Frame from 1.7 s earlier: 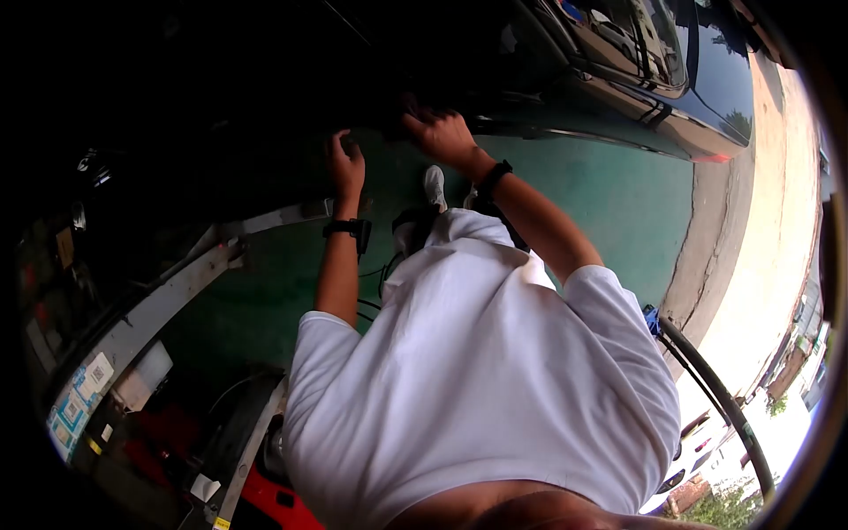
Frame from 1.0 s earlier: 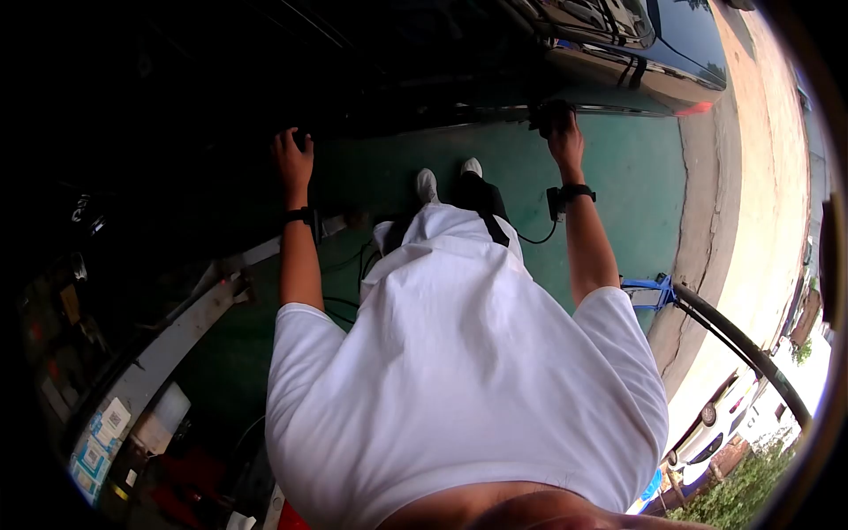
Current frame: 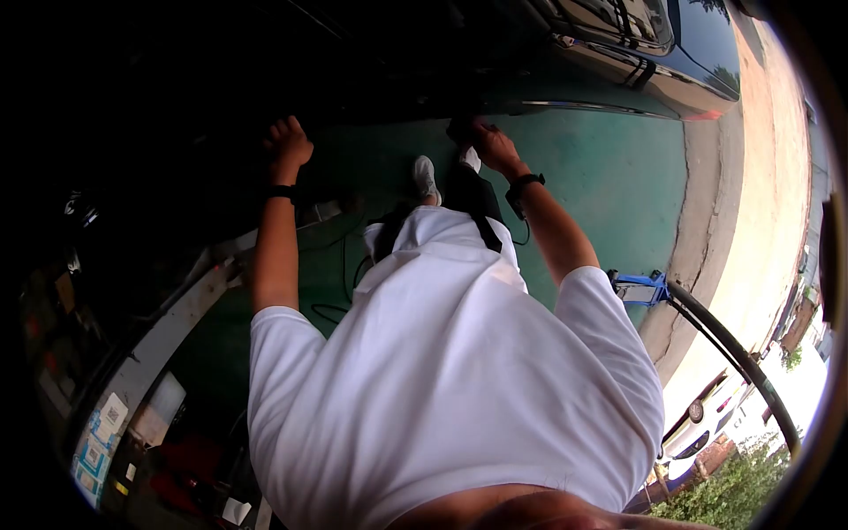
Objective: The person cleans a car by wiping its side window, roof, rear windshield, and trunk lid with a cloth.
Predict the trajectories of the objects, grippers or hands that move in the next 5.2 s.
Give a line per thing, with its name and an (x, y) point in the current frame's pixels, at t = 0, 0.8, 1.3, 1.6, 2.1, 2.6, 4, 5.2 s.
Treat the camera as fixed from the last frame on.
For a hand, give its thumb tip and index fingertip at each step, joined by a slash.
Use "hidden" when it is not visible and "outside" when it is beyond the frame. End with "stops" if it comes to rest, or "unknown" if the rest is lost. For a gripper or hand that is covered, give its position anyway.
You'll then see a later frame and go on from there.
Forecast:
purple cloth: (468, 130) (431, 129) (531, 134) (419, 143) (463, 120) (615, 117) (703, 61) (727, 29)
left hand: (302, 141)/(291, 122) (304, 139)/(292, 118) (302, 130)/(297, 124) (304, 141)/(287, 118) (304, 139)/(283, 125) (551, 50)/(547, 3) (691, 72)/(694, 69) (680, 61)/(667, 36)
right hand: (469, 142)/(464, 126) (441, 133)/(441, 132) (523, 146)/(518, 138) (445, 155)/(440, 149) (465, 126)/(469, 124) (614, 129)/(616, 120) (700, 75)/(705, 70) (721, 46)/(719, 29)

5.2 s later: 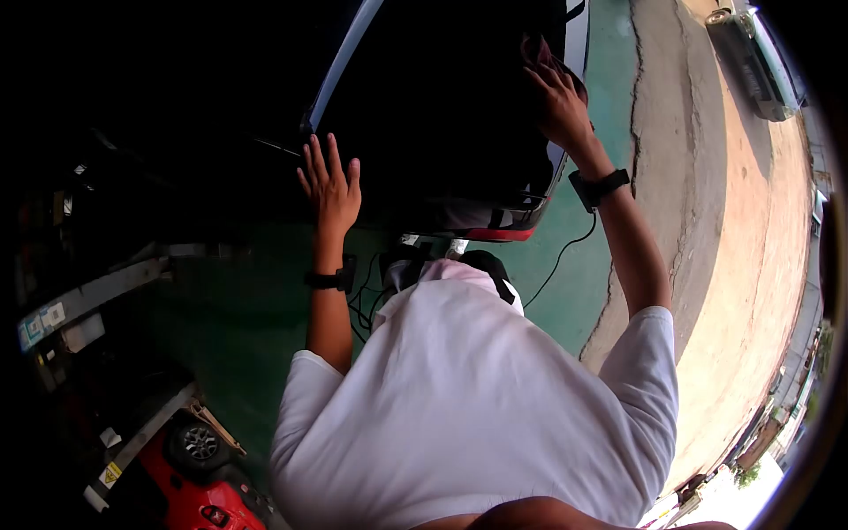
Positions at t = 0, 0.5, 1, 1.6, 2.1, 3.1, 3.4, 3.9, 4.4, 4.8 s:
purple cloth: (546, 64) (516, 94) (513, 141) (467, 172) (538, 122) (540, 58) (546, 118) (553, 15) (517, 153) (525, 15)
left hand: (357, 163)/(329, 134) (349, 159)/(324, 131) (466, 243)/(446, 212) (482, 280)/(470, 261) (521, 224)/(512, 209) (531, 182)/(507, 164) (528, 180)/(504, 162) (531, 181)/(503, 160) (527, 182)/(495, 166) (533, 182)/(495, 164)
right hand: (529, 103)/(520, 70) (497, 124)/(492, 91) (490, 185)/(490, 148) (460, 210)/(438, 178) (518, 151)/(516, 122) (549, 89)/(541, 66) (546, 142)/(536, 128) (550, 35)/(549, 17) (541, 169)/(531, 157) (527, 40)/(519, 17)

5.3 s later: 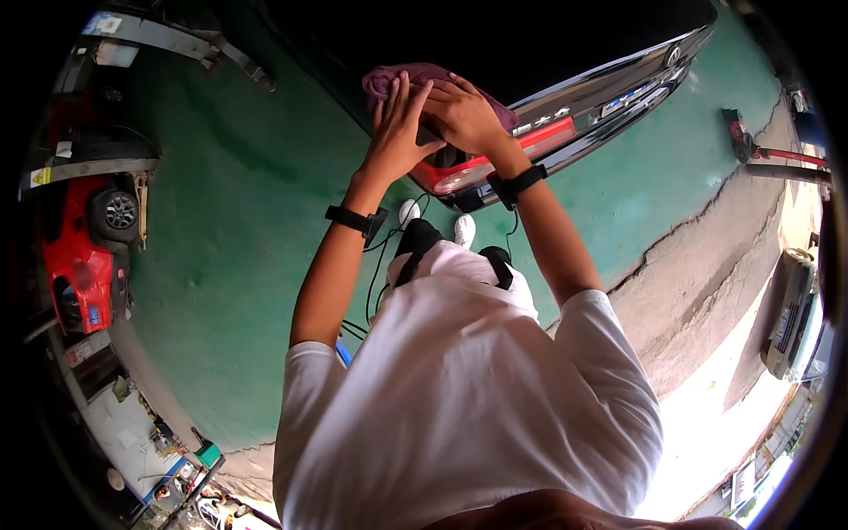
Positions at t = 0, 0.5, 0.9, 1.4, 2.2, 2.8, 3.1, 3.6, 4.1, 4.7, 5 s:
purple cloth: (424, 87) (600, 21) (611, 2) (465, 25) (538, 1) (501, 10) (516, 54) (569, 21) (585, 23) (467, 76) (478, 76)
left hand: (441, 137)/(421, 75) (403, 86)/(367, 41) (416, 87)/(377, 41) (412, 81)/(377, 41) (426, 91)/(388, 61) (465, 113)/(411, 93) (467, 113)/(412, 91) (470, 109)/(413, 87) (472, 108)/(414, 88) (465, 114)/(435, 90) (467, 111)/(434, 84)
right hand: (433, 115)/(416, 98) (599, 45)/(599, 25) (597, 14)/outside (474, 51)/(453, 32) (554, 21)/(542, 2) (514, 45)/(501, 22) (539, 86)/(525, 63) (553, 63)/(559, 35) (584, 63)/(576, 31) (482, 124)/(469, 100) (494, 108)/(473, 65)

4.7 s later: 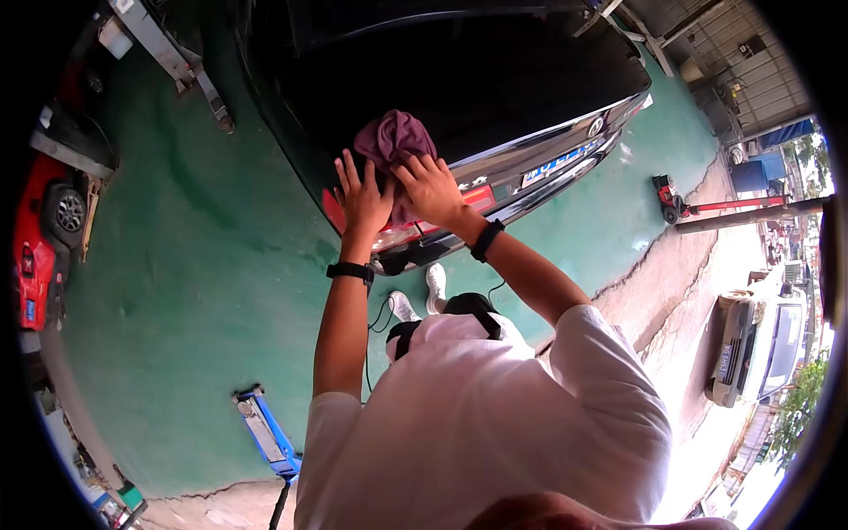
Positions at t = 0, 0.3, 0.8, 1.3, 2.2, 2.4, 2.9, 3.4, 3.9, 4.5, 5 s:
purple cloth: (396, 146) (406, 147) (468, 129) (568, 91) (583, 131) (577, 136) (559, 187) (531, 208) (527, 183) (518, 191) (509, 215)
left hand: (391, 180)/(369, 157) (393, 178)/(369, 151) (399, 152)/(357, 145) (391, 156)/(351, 143) (386, 165)/(345, 144) (392, 165)/(350, 144) (391, 165)/(351, 145) (391, 166)/(351, 146) (393, 164)/(353, 145) stops
right hand: (403, 190)/(395, 167) (416, 176)/(404, 136) (465, 137)/(473, 110) (568, 88)/(576, 75) (579, 118)/(580, 95) (574, 146)/(579, 128) (557, 194)/(557, 183) (525, 218)/(520, 207) (515, 201)/(514, 182) (524, 188)/(527, 179) (513, 197)/(517, 196)

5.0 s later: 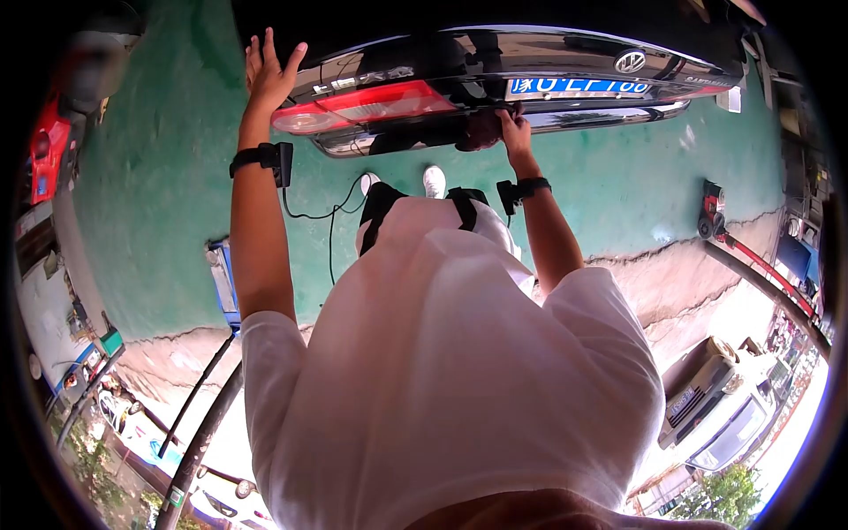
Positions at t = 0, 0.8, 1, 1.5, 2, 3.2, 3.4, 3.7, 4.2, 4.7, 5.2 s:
purple cloth: (482, 130) (507, 100) (489, 99) (483, 122) (471, 95) (446, 116) (399, 93) (337, 91) outside (302, 20) (320, 18)
right hand: (492, 110)/(503, 111) (506, 101)/(519, 103) (488, 95)/(502, 82) (481, 123)/(501, 112) (468, 108)/(482, 85) (455, 116)/(462, 98) (399, 121)/(404, 84) (518, 152)/(559, 69) unknown

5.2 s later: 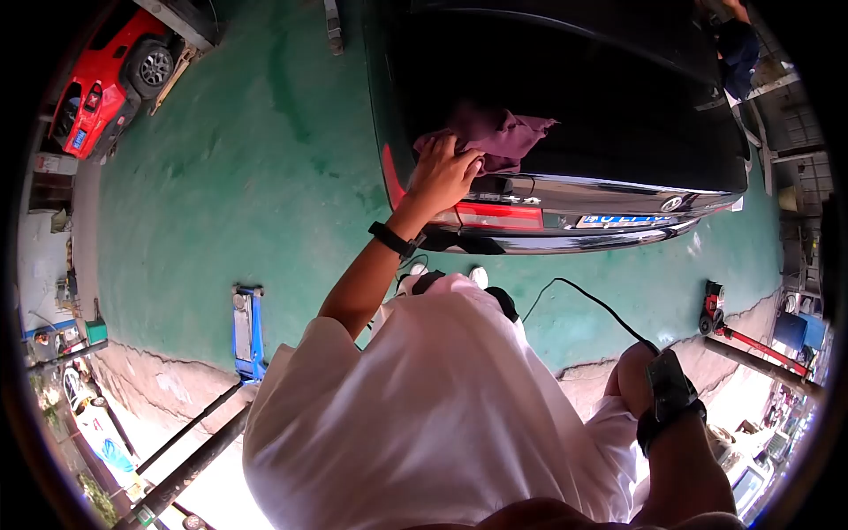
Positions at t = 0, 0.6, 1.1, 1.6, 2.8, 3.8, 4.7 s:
purple cloth: (490, 139) (526, 159) (583, 126) (652, 109) (438, 112) (422, 31) outside
left hand: (477, 164)/(479, 149) (502, 189)/(512, 155) (436, 142)/(421, 104) (439, 133)/(423, 100) (384, 161)/(390, 111) (424, 40)/(427, 16) outside
right hand: outside (504, 193)/(514, 148) (610, 138)/(608, 128) (631, 106)/(635, 105) (442, 132)/(450, 128) (407, 116)/(439, 101) (428, 95)/(459, 93)

